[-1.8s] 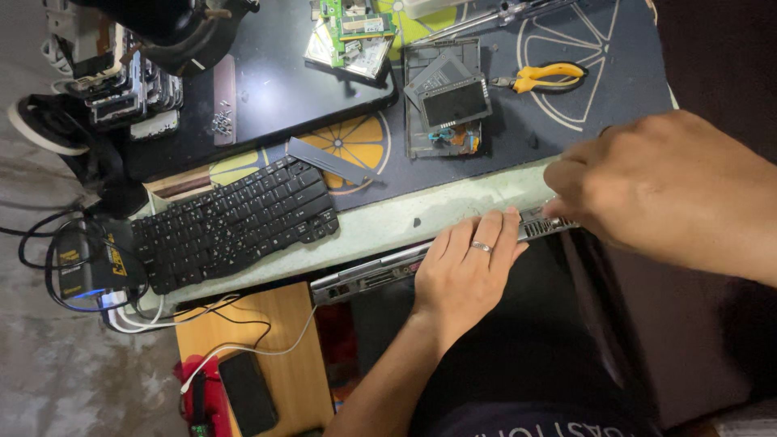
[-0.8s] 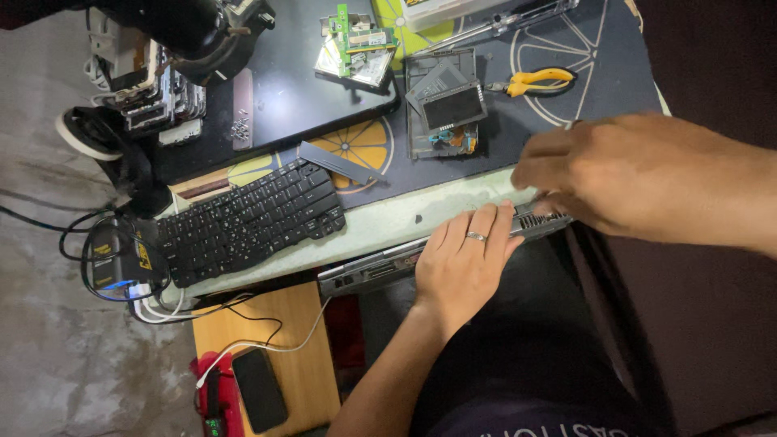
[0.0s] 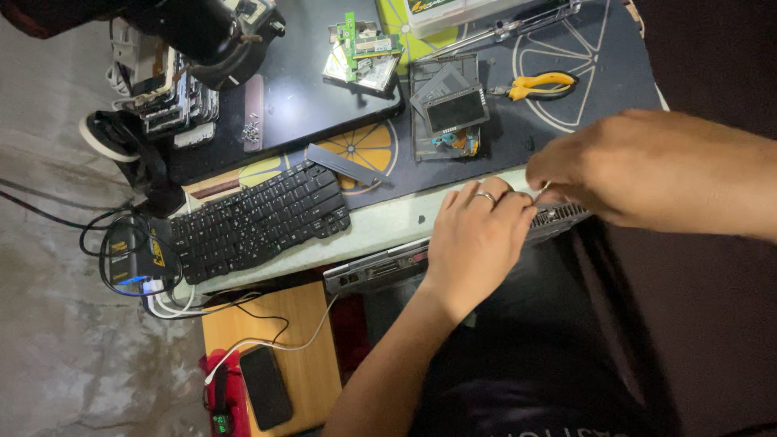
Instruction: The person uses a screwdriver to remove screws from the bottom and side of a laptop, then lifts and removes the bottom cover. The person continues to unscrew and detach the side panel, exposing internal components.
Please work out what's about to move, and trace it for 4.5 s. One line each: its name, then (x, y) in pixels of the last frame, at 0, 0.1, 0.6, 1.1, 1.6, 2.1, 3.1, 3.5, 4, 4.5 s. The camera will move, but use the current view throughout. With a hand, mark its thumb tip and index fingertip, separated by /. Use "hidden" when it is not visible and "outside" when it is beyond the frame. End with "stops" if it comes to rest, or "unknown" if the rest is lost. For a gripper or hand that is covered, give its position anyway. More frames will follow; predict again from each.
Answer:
silver precision screwdriver with red cap: (549, 186) (550, 189) (569, 178) (611, 169) hidden hidden (585, 172) (593, 171) (639, 111) (594, 177)
left hand: (536, 212)/(527, 203) (535, 209)/(526, 201) (535, 209)/(526, 209) (535, 210)/(528, 203) (538, 208)/(524, 203) (534, 206)/(524, 202) (542, 202)/(548, 193) (546, 206)/(551, 197) (541, 207)/(550, 193) (540, 204)/(536, 189)
right hand: (552, 205)/(534, 182) (548, 207)/(532, 184) (568, 197)/(556, 178) (584, 197)/(587, 173) (567, 200)/(564, 187) (582, 180)/(583, 155) (572, 191)/(556, 158) (591, 194)/(576, 172) (667, 127)/(654, 125) (574, 205)/(573, 192)

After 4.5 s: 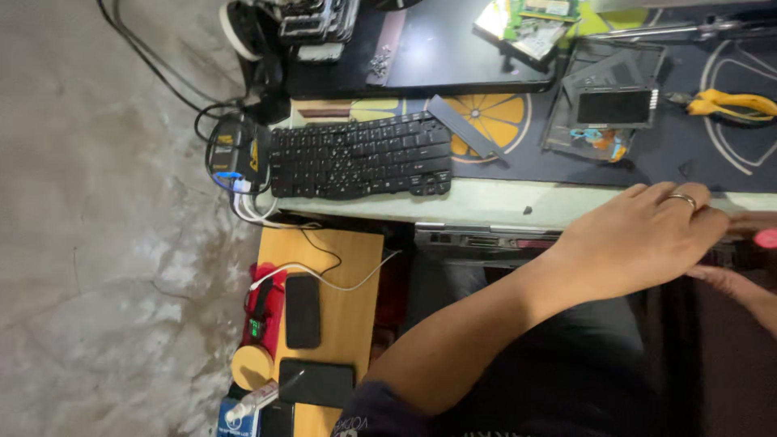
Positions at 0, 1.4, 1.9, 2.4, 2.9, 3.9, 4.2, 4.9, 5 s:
gray laptop: (583, 246) (580, 253) (583, 254) (586, 257) (586, 253) (613, 253) (621, 253) (628, 252) (628, 251)
silver precision screwdriver with red cap: (747, 234) (753, 274) (748, 271) (758, 277) (766, 268) (552, 195) (554, 194) (551, 201) (544, 200)
left hand: (696, 244)/(699, 226) (448, 109)/(447, 110) (386, 37)/(383, 42) (402, 43)/(400, 35) (648, 285)/(665, 244) (657, 292)/(683, 258) (666, 286)/(703, 256) (667, 293)/(679, 266) (666, 295)/(683, 267)
right hand: (705, 256)/(709, 242) (693, 273)/(719, 240) (694, 272)/(710, 244) (699, 272)/(721, 241) (699, 269)/(720, 231) (536, 205)/(556, 158) (533, 206)/(550, 143) (524, 218)/(540, 158) (519, 223)/(538, 162)

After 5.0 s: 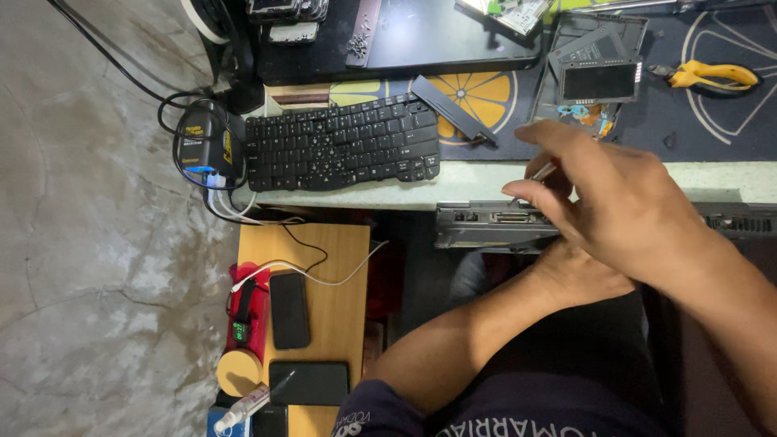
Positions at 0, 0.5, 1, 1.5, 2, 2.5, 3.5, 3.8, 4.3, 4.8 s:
silver precision screwdriver with red cap: (543, 172) (529, 174) (512, 177) (495, 183) (481, 187) (487, 179) (487, 172) stops
left hand: (647, 265)/(663, 237) (649, 259)/(651, 227) (649, 268)/(661, 237) (652, 265)/(662, 234) (648, 265)/(659, 231) (639, 266)/(651, 233) (620, 273)/(647, 259) (536, 240)/(543, 237) (471, 217)/(461, 204) (473, 205)/(466, 198)
right hand: (516, 198)/(537, 132) (525, 199)/(519, 156) (496, 199)/(515, 149) (480, 209)/(496, 167) (477, 204)/(494, 177) (481, 200)/(484, 160) (480, 197)/(474, 150) (476, 198)/(475, 149) (487, 198)/(481, 158) (477, 195)/(473, 150)

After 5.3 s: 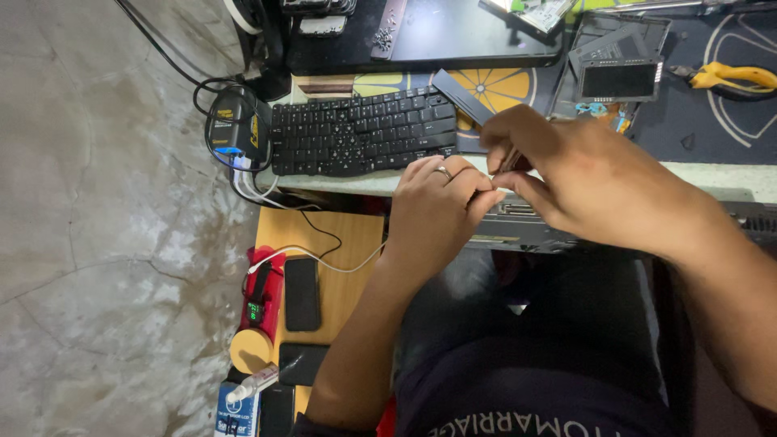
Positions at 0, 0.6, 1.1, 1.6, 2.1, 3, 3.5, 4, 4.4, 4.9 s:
silver precision screwdriver with red cap: (509, 161) (509, 168) (647, 125) (621, 177) (625, 169) (627, 164) (634, 187) (621, 184) (567, 181) (575, 181)
left hand: (501, 195)/(483, 191) (503, 198)/(483, 192) (503, 202)/(486, 197) (468, 167)/(460, 160) (384, 10)/(379, 6) (509, 228)/(515, 208) (511, 229)/(518, 212) (512, 230)/(515, 219) (508, 234)/(518, 223) (507, 235)/(513, 229)
right hand: (500, 180)/(496, 132) (506, 188)/(492, 139) (612, 139)/(671, 73) (599, 173)/(622, 129) (597, 171)/(623, 120) (594, 169)/(635, 133) (605, 192)/(676, 158) (586, 194)/(637, 139) (565, 196)/(565, 185) (573, 198)/(570, 185)

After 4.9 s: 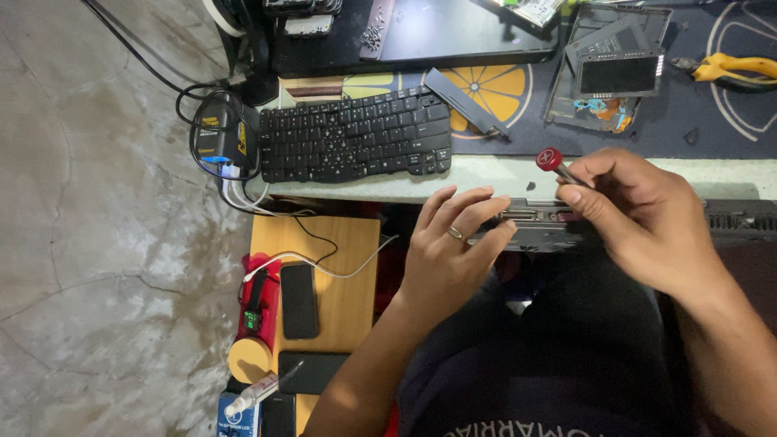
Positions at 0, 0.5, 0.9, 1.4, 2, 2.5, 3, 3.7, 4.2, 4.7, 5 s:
gray laptop: (608, 223) (610, 225) (609, 224) (604, 221) (616, 225) (615, 224) (587, 228) (590, 227) (594, 226) (600, 225) (602, 225)
silver precision screwdriver with red cap: (569, 177) (647, 179) (618, 191) (624, 172) (747, 162) (736, 169) outside (684, 248) (696, 270) (706, 286) (698, 283)
left hand: (502, 235)/(508, 229) (503, 229)/(495, 203) (505, 228)/(494, 202) (502, 229)/(455, 190) (506, 230)/(491, 212) (575, 235)/(556, 193) (560, 235)/(546, 191) (556, 235)/(538, 194) stops
right hand: (568, 194)/(565, 181) (622, 186)/(622, 179) (596, 195)/(598, 192) (610, 173)/(607, 178) (732, 163)/outside (728, 161)/outside (775, 187)/outside (658, 255)/(696, 223) (670, 248)/(710, 234) (659, 249)/(700, 229) (662, 248)/(693, 225)

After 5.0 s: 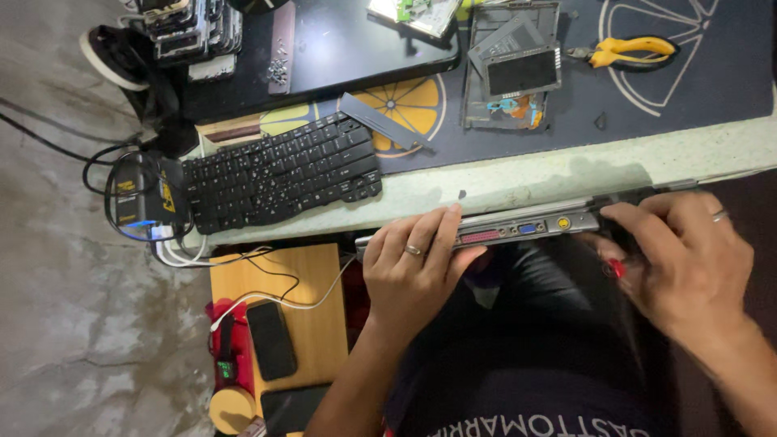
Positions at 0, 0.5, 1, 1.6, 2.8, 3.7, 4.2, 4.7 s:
gray laptop: (527, 226) (528, 227) (524, 226) (548, 228) (531, 233) stops
silver precision screwdriver with red cap: (626, 266) (569, 258) (553, 269) (731, 217) (509, 208) (485, 202) (474, 201) hidden
left hand: (484, 246)/(454, 207) (487, 247)/(450, 209) (487, 245)/(452, 209) (480, 257)/(420, 209) (483, 265)/(435, 233) (482, 262)/(430, 232) (481, 259)/(426, 231) (474, 254)/(424, 225)
right hand: (590, 235)/(611, 209) (542, 248)/(552, 217) (531, 251)/(538, 219) (652, 221)/(637, 187) (499, 224)/(502, 181) (473, 240)/(483, 197) (455, 238)/(470, 199) (460, 231)/(467, 199)

